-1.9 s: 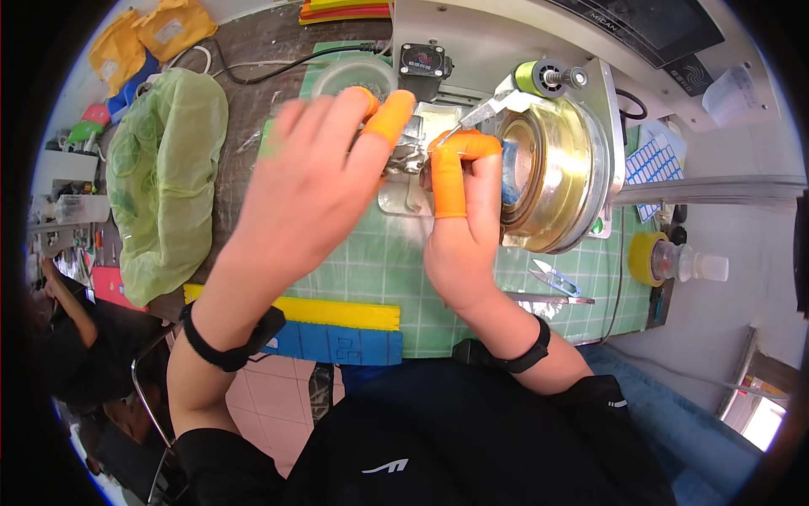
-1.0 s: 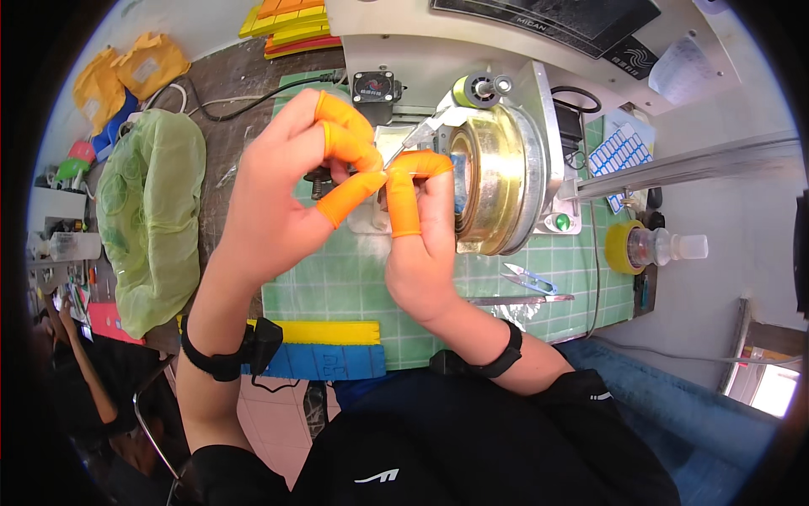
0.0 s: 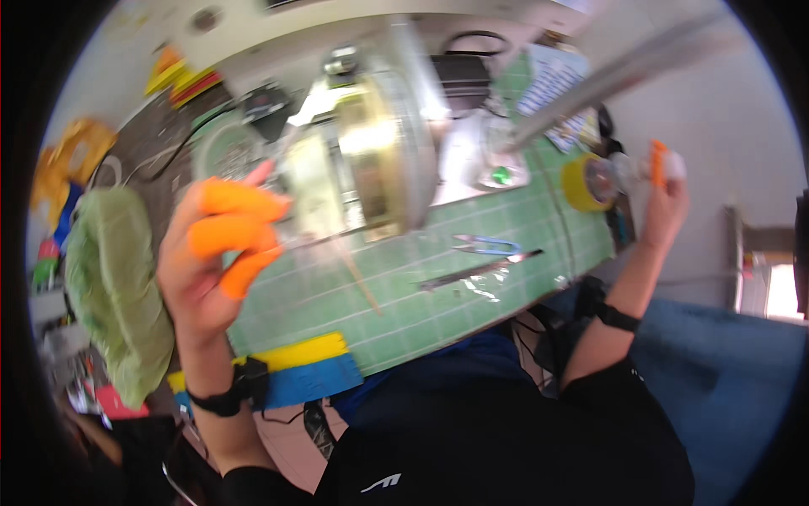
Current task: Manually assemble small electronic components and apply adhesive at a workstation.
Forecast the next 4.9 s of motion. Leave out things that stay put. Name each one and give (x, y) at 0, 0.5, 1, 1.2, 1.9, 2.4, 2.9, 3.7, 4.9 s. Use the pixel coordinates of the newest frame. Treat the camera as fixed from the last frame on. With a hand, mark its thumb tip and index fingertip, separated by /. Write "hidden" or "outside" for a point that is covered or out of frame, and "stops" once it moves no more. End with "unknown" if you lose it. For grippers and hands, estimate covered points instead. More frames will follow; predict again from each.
white glue bottle with needle tip: (662, 167) (435, 138) (412, 135) (411, 143) (394, 155) (302, 259) (690, 157) (653, 173) (653, 173)
dark metal tweezers: (480, 269) (480, 269) (480, 269) (480, 269) (480, 269) (480, 269) (480, 269) (467, 273) (361, 228)
tiny thread-wrapped metal hook with line: (283, 247) (300, 253) (305, 244) (304, 247) (306, 245) hidden hidden (289, 223) (303, 223)
left hand: (280, 246)/(263, 229) (290, 257)/(273, 241) (299, 254)/(281, 240) (300, 259)/(281, 242) (299, 259)/(280, 244) (299, 261)/(279, 243) (210, 246)/(206, 241) (274, 235)/(267, 224) (287, 238)/(276, 226)
right hand: (658, 158)/(666, 147) (542, 124)/(480, 36) (575, 93)/(479, 40) (558, 92)/(470, 46) (560, 101)/(468, 51) (477, 380)/(454, 273) (687, 152)/(687, 145) (492, 282)/(484, 266) (349, 258)/(331, 215)

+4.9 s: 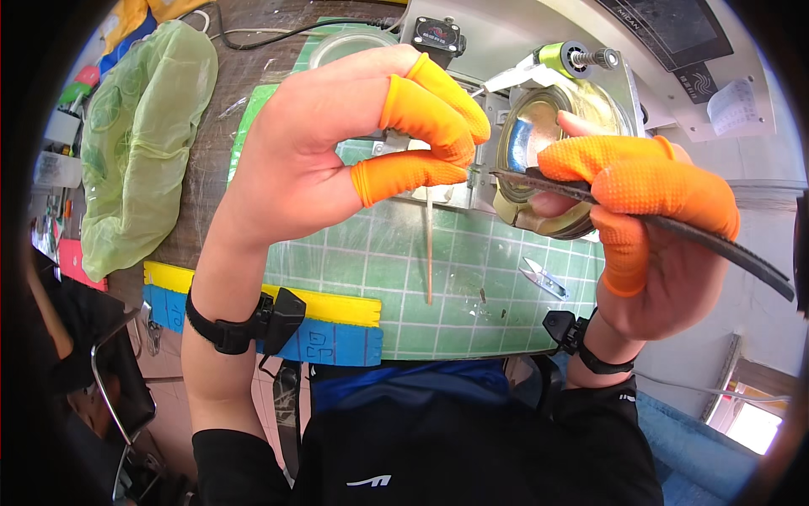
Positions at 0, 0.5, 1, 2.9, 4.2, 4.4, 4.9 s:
dark metal tweezers: (638, 211) (633, 220) (746, 285) (541, 301) stops
tiny thread-wrapped metal hook with line: (474, 170) (470, 172) (470, 180) hidden (457, 420) (452, 422) (437, 420)
right hand: (580, 229)/(600, 183) (573, 227)/(586, 184) (732, 308)/(699, 287) (580, 348)/(589, 321) (443, 428)/(467, 415) (435, 450)/(456, 418) (427, 421)/(448, 413)

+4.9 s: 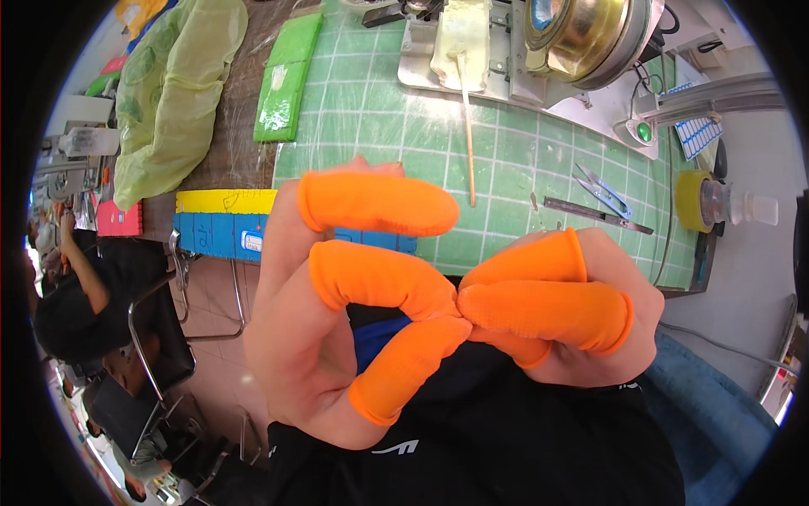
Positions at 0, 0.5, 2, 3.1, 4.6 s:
tiny thread-wrapped metal hook with line: (464, 316) (481, 312) (465, 358) hidden hidden
left hand: (440, 340)/(423, 307) (437, 319)/(437, 308) (438, 367)/(400, 336) (302, 390)/(249, 350) (144, 424)/(127, 433)
right hand: (454, 327)/(479, 302) (487, 331)/(478, 273) (461, 409)/(497, 314) (436, 413)/(404, 402) (400, 273)/(351, 236)

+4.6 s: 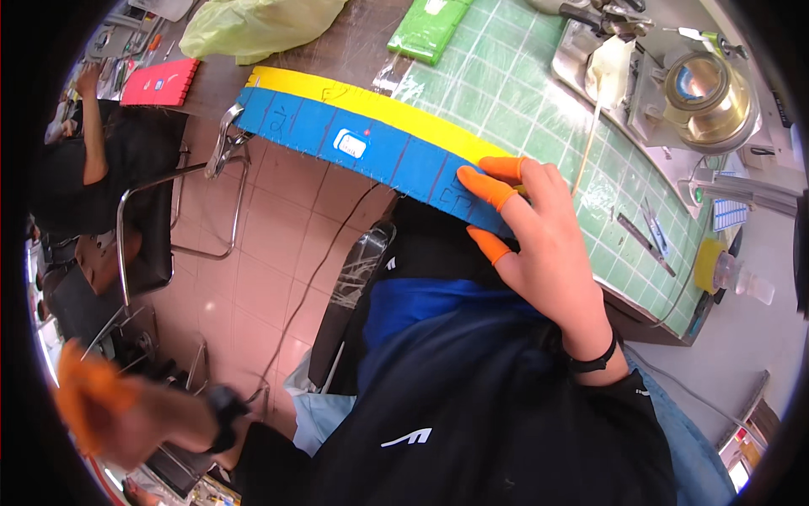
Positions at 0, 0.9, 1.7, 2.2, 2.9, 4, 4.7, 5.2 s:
tiny metal hook: hidden hidden hidden hidden hidden hidden outside (639, 135)
thin wooden stick: (588, 145) (588, 145) (588, 145) (588, 145) (592, 121) (606, 98) (634, 94) (634, 94)
left hand: (105, 333)/(82, 341) (400, 220)/(407, 198) (333, 204)/(331, 167) (317, 195)/(316, 160) outside outside outside (615, 108)/(645, 76)
right hand: (491, 231)/(475, 177) (485, 231)/(475, 182) (488, 236)/(478, 179) (490, 235)/(481, 178) (583, 192)/(590, 149) (553, 188)/(553, 142) (556, 189)/(557, 145) (630, 163)/(621, 128)

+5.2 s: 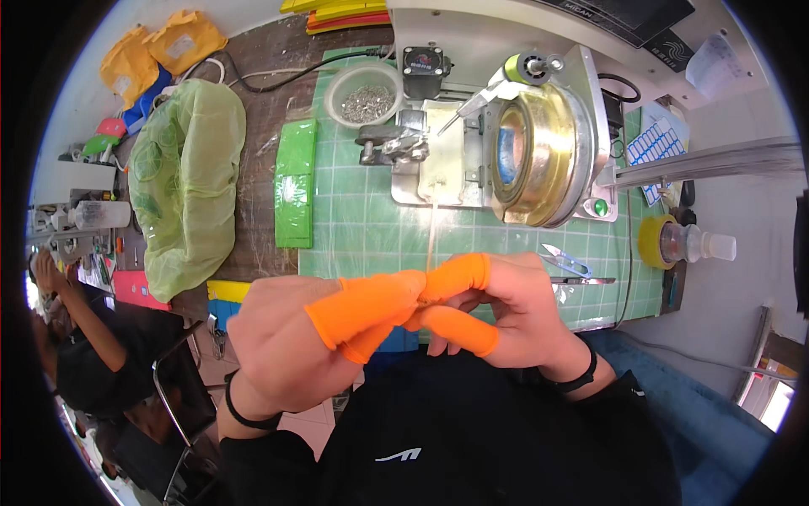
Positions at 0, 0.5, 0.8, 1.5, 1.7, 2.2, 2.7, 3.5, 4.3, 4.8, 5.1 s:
tiny metal hook: (421, 304) (399, 294) (404, 292) (431, 152) (433, 155) (433, 142) (434, 143) (434, 141) hidden hidden hidden
left hand: (387, 302)/(390, 275) (379, 311)/(372, 268) (375, 278)/(375, 264) (390, 131)/(399, 121) (392, 146)/(406, 126) (388, 148)/(408, 126) (397, 175)/(402, 149) (398, 156)/(417, 146) (343, 218)/(364, 186) (371, 285)/(379, 249) (469, 355)/(525, 338)
right hand: (429, 320)/(418, 289) (416, 297)/(423, 287) (408, 301)/(421, 288) (443, 161)/(443, 153) (444, 168)/(443, 153) (435, 157)/(443, 141) (436, 151)/(447, 143) (447, 153)/(444, 138) (431, 240)/(412, 254) (680, 240)/(699, 225) (721, 192)/(731, 187)

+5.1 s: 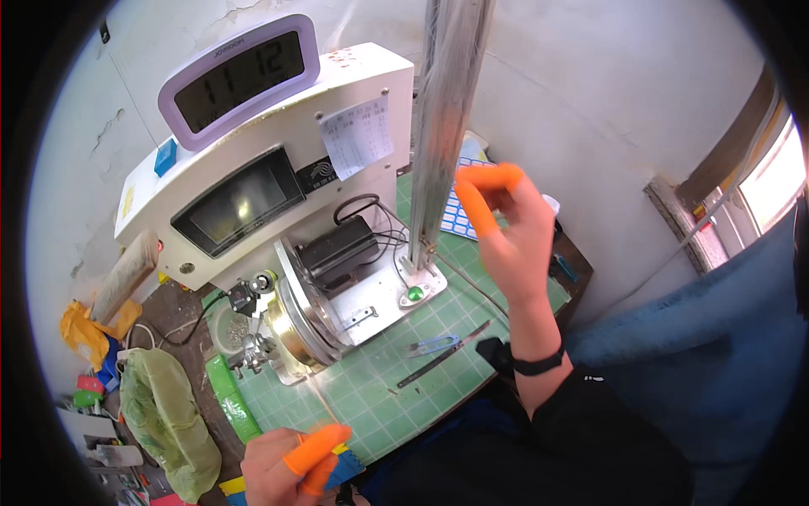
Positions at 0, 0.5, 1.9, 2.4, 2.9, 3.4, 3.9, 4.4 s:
left hand: (326, 457)/(334, 435) (361, 430)/(353, 405) (337, 432)/(321, 412) (356, 432)/(332, 394) (339, 448)/(330, 429) (221, 423)/(202, 398) (286, 331)/(273, 311) (223, 384)/(215, 364)
right hand: (460, 197)/(468, 180) (462, 325)/(462, 308) (447, 256)/(447, 237) (403, 372)/(402, 354) outside/(312, 486) (375, 285)/(367, 277) (329, 306)/(324, 293) (373, 288)/(368, 282)

